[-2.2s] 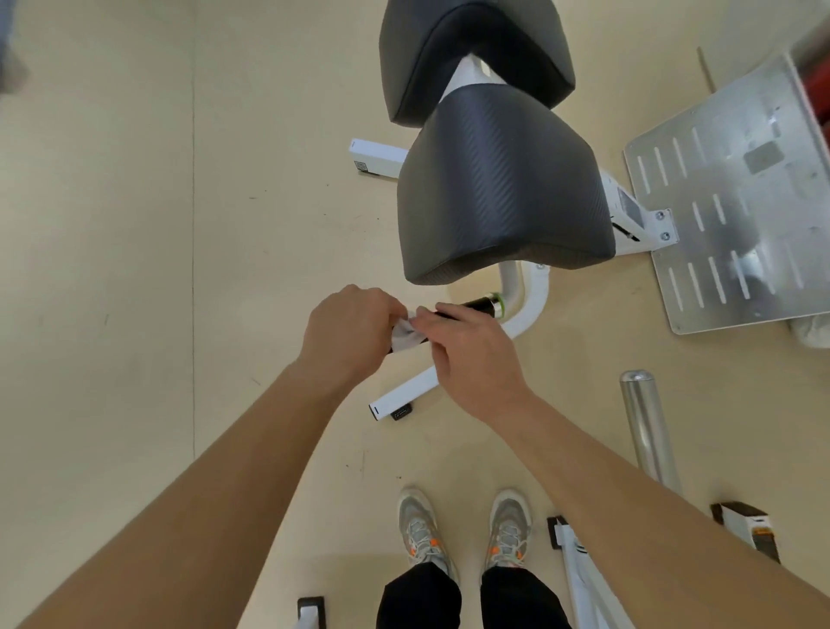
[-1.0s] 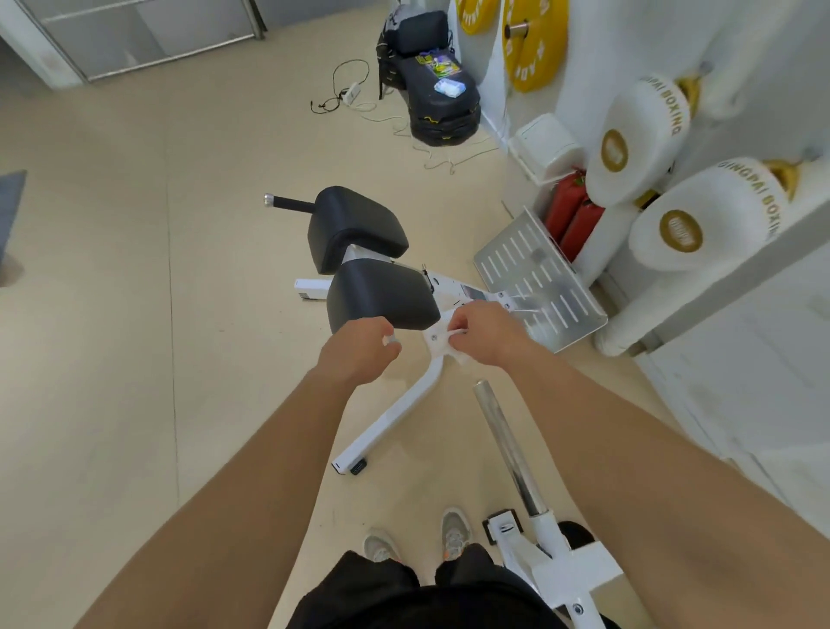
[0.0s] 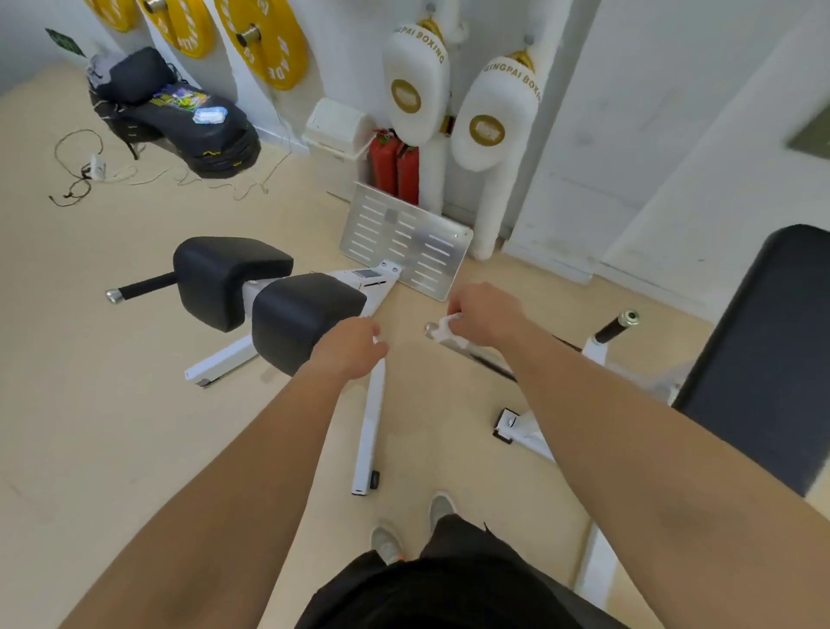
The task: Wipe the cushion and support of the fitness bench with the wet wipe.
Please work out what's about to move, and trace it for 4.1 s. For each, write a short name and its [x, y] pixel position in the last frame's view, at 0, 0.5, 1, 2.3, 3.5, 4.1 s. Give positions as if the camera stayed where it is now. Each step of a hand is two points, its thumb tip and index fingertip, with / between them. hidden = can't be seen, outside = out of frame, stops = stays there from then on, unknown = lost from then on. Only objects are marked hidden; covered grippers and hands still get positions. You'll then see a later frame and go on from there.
small crumpled white wet wipe: [447, 331] [567, 471] outside outside [773, 345] [793, 314]
left hand: [385, 340]/[378, 326] [475, 443]/[475, 422] [613, 559]/[616, 527] outside [754, 331]/[754, 321] [749, 329]/[747, 314]
right hand: [459, 322]/[453, 326] [584, 486]/[568, 475] outside outside [776, 376]/[770, 347] [793, 344]/[789, 312]

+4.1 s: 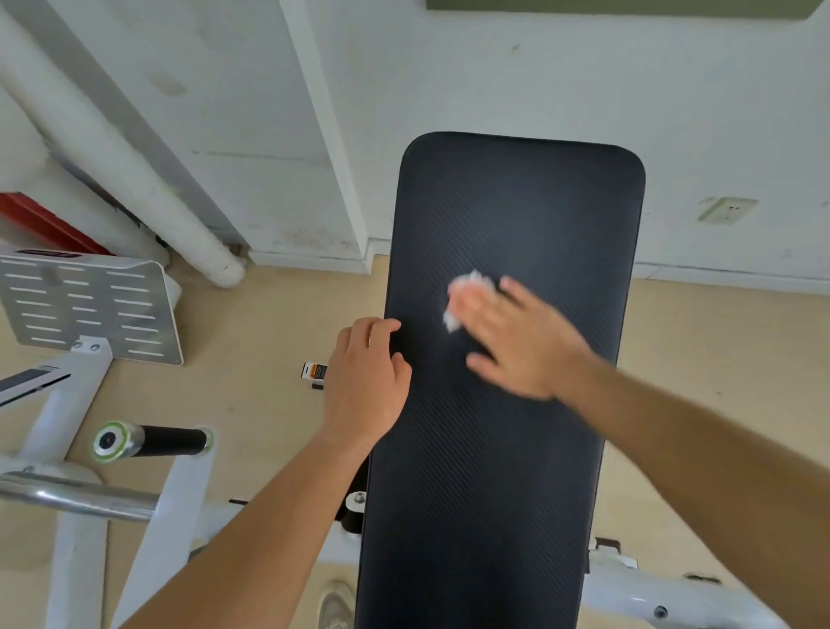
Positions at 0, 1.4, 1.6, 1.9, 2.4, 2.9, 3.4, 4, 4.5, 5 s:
small crumpled white wet wipe: [464, 298] [402, 303] [428, 193] [431, 353] [403, 386] [264, 614] outside hidden hidden hidden
left hand: [394, 357]/[391, 325] [337, 359]/[331, 329] [341, 369]/[337, 337] [330, 393]/[329, 357] [388, 398]/[389, 365] outside unknown
right hand: [474, 355]/[463, 295] [424, 347]/[397, 297] [422, 243]/[420, 188] [451, 368]/[422, 338] [401, 393]/[408, 375] [257, 612]/[253, 574] outside unknown

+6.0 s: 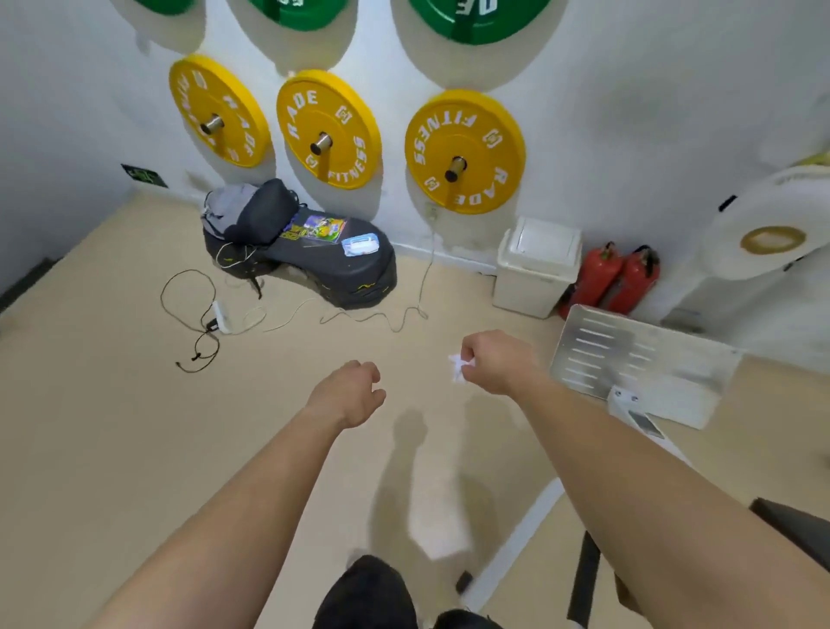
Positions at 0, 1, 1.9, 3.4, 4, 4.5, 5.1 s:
small crumpled white wet wipe: [459, 367] [563, 264] hidden hidden hidden hidden hidden
left hand: [380, 387]/[374, 375] [535, 250]/[534, 243] [529, 245]/[530, 235] [361, 248]/[355, 235] [353, 230]/[350, 232] [357, 245]/[356, 240] [353, 244]/[350, 242]
right hand: [471, 367]/[466, 363] [564, 263]/[564, 260] [550, 255]/[555, 249] [368, 246]/[371, 236] [371, 250]/[373, 239] [366, 243]/[362, 241] [362, 242]/[362, 242]

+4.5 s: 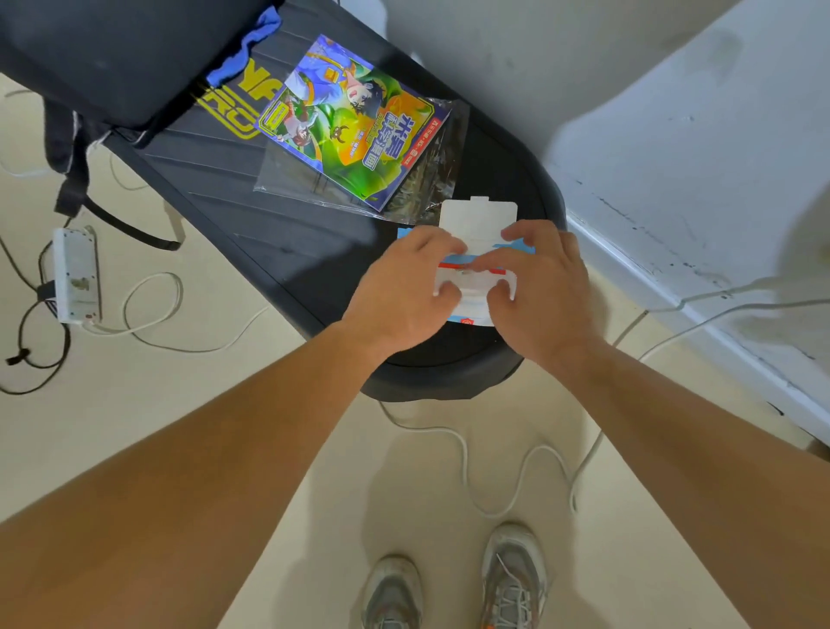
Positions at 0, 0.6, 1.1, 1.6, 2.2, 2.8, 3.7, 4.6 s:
large white wet wipe: hidden hidden [497, 257] [577, 287] [499, 347] [528, 354] hidden hidden
left hand: [453, 278]/[457, 246] [440, 271]/[433, 250] [472, 285]/[457, 249] [478, 296]/[461, 258] [446, 250]/[431, 198] [440, 319]/[469, 274] unknown
right hand: [495, 283]/[480, 264] [480, 270]/[477, 262] [517, 250]/[515, 253] [606, 274]/[602, 278] [496, 330]/[490, 300] [551, 369]/[553, 356] unknown

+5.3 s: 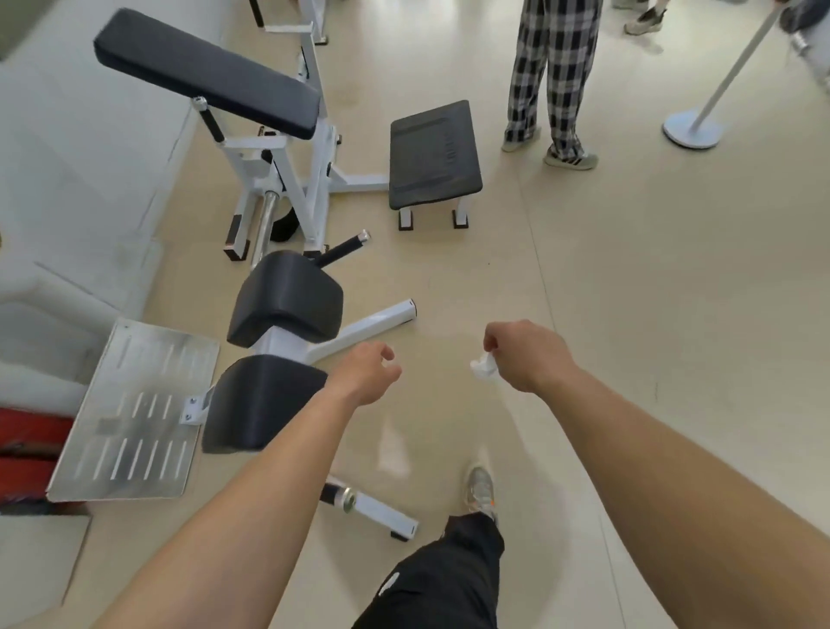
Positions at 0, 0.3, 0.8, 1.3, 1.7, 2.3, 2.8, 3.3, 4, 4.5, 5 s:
large white wet wipe: [484, 366] [508, 222] [474, 64] [373, 21] outside outside outside outside outside outside outside
left hand: [397, 366]/[390, 355] [429, 239]/[423, 239] [416, 95]/[404, 101] [329, 41]/[321, 50] [260, 1]/[259, 11] outside outside outside outside outside outside
right hand: [503, 348]/[489, 345] [521, 202]/[510, 207] [481, 47]/[474, 54] [372, 1]/[364, 11] outside outside outside outside outside outside outside

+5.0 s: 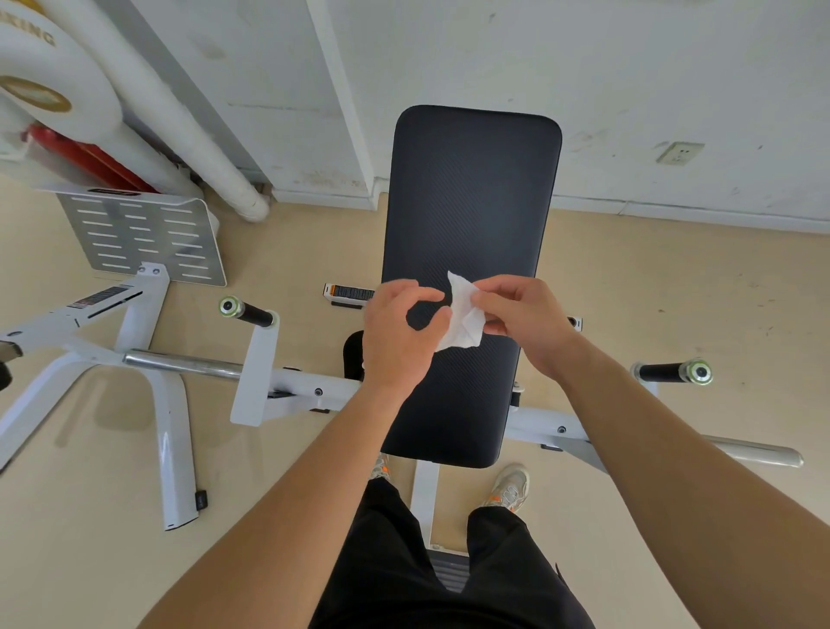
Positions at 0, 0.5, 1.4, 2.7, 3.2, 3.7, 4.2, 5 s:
large white wet wipe: [460, 314] [446, 312] [444, 167] [424, 138] [417, 123] [456, 127] [501, 143] [532, 188]
left hand: [444, 306]/[441, 298] [403, 282]/[406, 282] [420, 138]/[415, 141] [367, 162]/[366, 147] [364, 180]/[363, 167] [389, 182]/[388, 168] [425, 206]/[425, 190] [469, 213]/[469, 197]
right hand: [475, 296]/[464, 294] [482, 293]/[473, 294] [476, 150]/[461, 153] [414, 177]/[414, 133] [398, 160]/[405, 113] [445, 161]/[453, 114] [487, 182]/[495, 136] [508, 234]/[535, 192]

